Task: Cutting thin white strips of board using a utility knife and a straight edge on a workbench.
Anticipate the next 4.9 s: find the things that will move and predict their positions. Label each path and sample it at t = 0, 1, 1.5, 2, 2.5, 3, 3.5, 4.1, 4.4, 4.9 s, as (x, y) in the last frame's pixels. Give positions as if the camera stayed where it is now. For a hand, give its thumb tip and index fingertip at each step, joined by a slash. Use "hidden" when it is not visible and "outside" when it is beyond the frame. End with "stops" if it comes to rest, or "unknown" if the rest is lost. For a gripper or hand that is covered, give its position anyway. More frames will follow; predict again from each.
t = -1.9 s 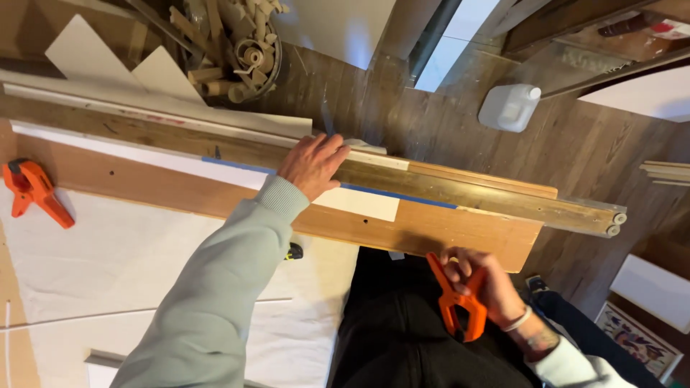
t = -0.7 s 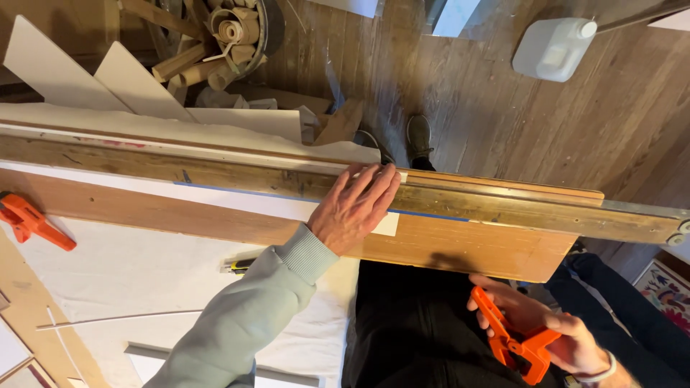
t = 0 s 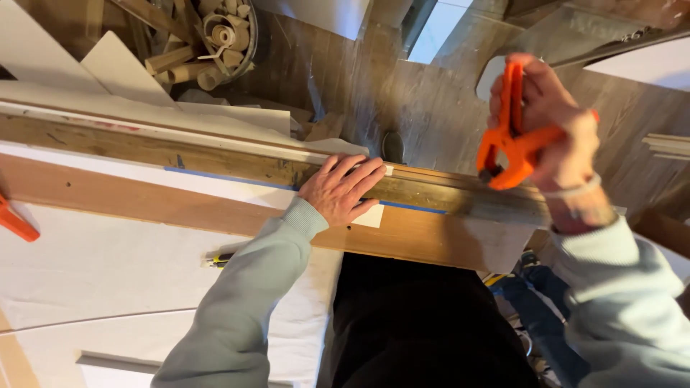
orange spring clamp: (513, 142) (453, 161) (440, 148) stops
left hand: (374, 203)/(382, 166) (372, 203)/(377, 166) (355, 200)/(361, 169) (237, 200)/(223, 181) (79, 158)/(35, 120) (95, 173)/(49, 125) (92, 173)/(45, 127) (94, 177)/(41, 126) (93, 178)/(38, 127) (100, 174)/(51, 124)
right hand: (542, 102)/(515, 62) (455, 111)/(442, 109) (328, 143)/(323, 125) (175, 136)/(167, 123) (86, 142)/(73, 128) (95, 148)/(84, 134) (98, 144)/(86, 134) (85, 162)/(70, 132) (84, 163)/(67, 136) (96, 150)/(81, 130)

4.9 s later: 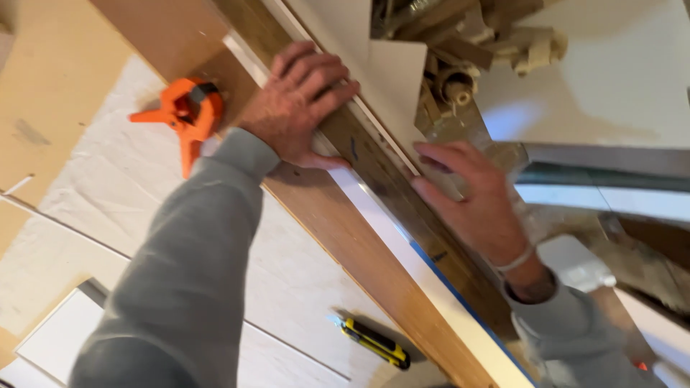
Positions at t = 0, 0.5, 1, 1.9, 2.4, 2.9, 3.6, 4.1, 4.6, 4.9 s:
orange spring clamp: (187, 114) (187, 114) (187, 114) (187, 114) (187, 114) (187, 114) (187, 114) (187, 114) (217, 120) (107, 139)
left hand: (345, 170)/(357, 86) (351, 154)/(359, 77) (346, 144)/(352, 70) (335, 128)/(346, 60) (348, 158)/(359, 70) (341, 158)/(341, 80) (343, 160)/(344, 80) (343, 161)/(346, 79) (339, 109)/(352, 88) (356, 103)/(357, 86)
right hand: (417, 183)/(418, 148) (482, 265)/(506, 230) (479, 257)/(506, 220) (509, 276)/(536, 253) (508, 298)/(518, 279) (298, 2)/outside (300, 4)/outside (275, 17)/outside (188, 167)/(162, 158) (130, 182)/outside

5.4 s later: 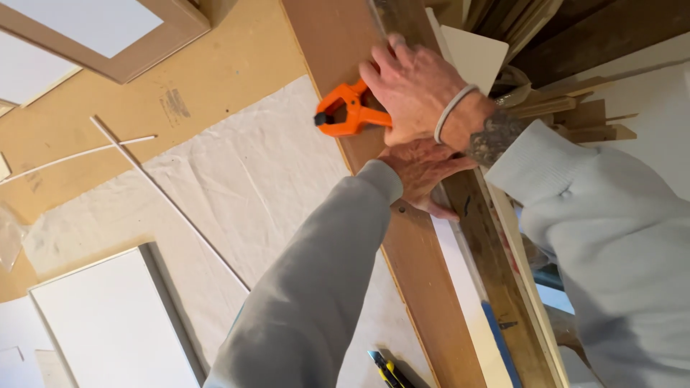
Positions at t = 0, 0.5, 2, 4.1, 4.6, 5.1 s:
orange spring clamp: (354, 109) (512, 84) (553, 157) (567, 35) hidden hidden
left hand: (449, 227)/(468, 160) (453, 222)/(483, 155) (454, 220)/(487, 156) (489, 248)/(519, 174) (492, 243)/(522, 168) (495, 241)/(523, 167)
right hand: (405, 128)/(383, 66) (496, 130)/(490, 89) (546, 182)/(537, 162) (612, 53)/(646, 38) unknown

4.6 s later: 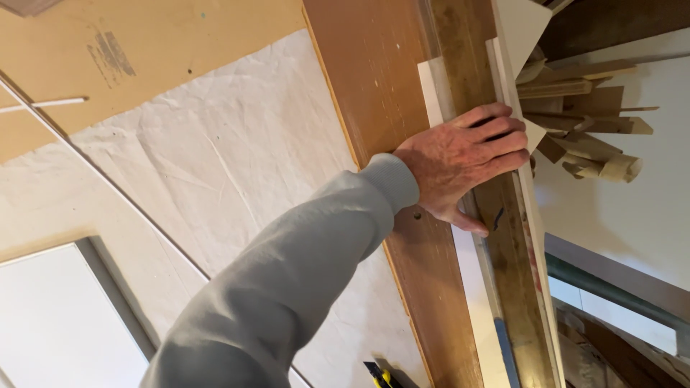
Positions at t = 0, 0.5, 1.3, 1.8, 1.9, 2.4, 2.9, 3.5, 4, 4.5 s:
thin white board strip: (542, 286) (542, 286) (542, 286) (542, 286) (542, 286) (542, 286) (542, 286) (529, 290) (512, 265) (490, 241)
left hand: (481, 230)/(520, 151) (482, 227)/(520, 150) (481, 225)/(519, 145) (479, 224)/(516, 145) (477, 226)/(513, 147) (474, 225)/(507, 149) (463, 214)/(495, 140) (483, 197)/(497, 151) (448, 307)/(452, 273) (421, 345)/(416, 310)

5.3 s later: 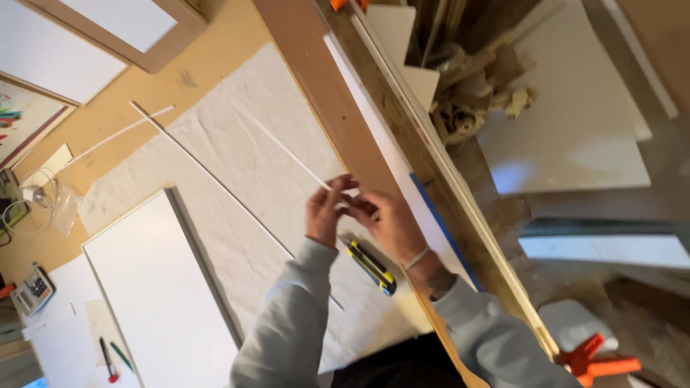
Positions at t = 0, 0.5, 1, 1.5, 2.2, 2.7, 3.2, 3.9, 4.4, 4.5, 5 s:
thin white board strip: (329, 188) (245, 198) (278, 168) stops
left hand: (335, 185)/(345, 178) (210, 147)/(218, 148) (333, 140)/(307, 114) (408, 108)/(382, 77) (397, 110)/(371, 80) unknown
right hand: (351, 211)/(354, 203) (342, 342)/(342, 327) (428, 254)/(427, 239) (415, 139)/(418, 107) (436, 151)/(441, 119) (512, 321)/(525, 281) (547, 323)/(568, 302) (513, 328)/(538, 304) (474, 238)/(503, 195) (440, 201)/(462, 151) (411, 189)/(431, 134)

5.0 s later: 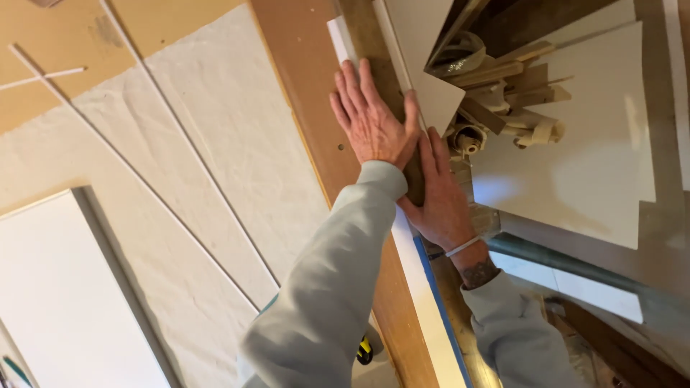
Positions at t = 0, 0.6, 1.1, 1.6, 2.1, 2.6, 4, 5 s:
left hand: (410, 95)/(359, 58) (377, 14)/outside outside outside outside (410, 10)/outside outside outside
right hand: (390, 192)/(426, 126) (495, 331)/(539, 304) (511, 341)/(543, 329) (510, 341)/(538, 330) (510, 345)/(539, 332) (492, 342)/(526, 329) (503, 333)/(534, 320) (476, 339)/(488, 324)

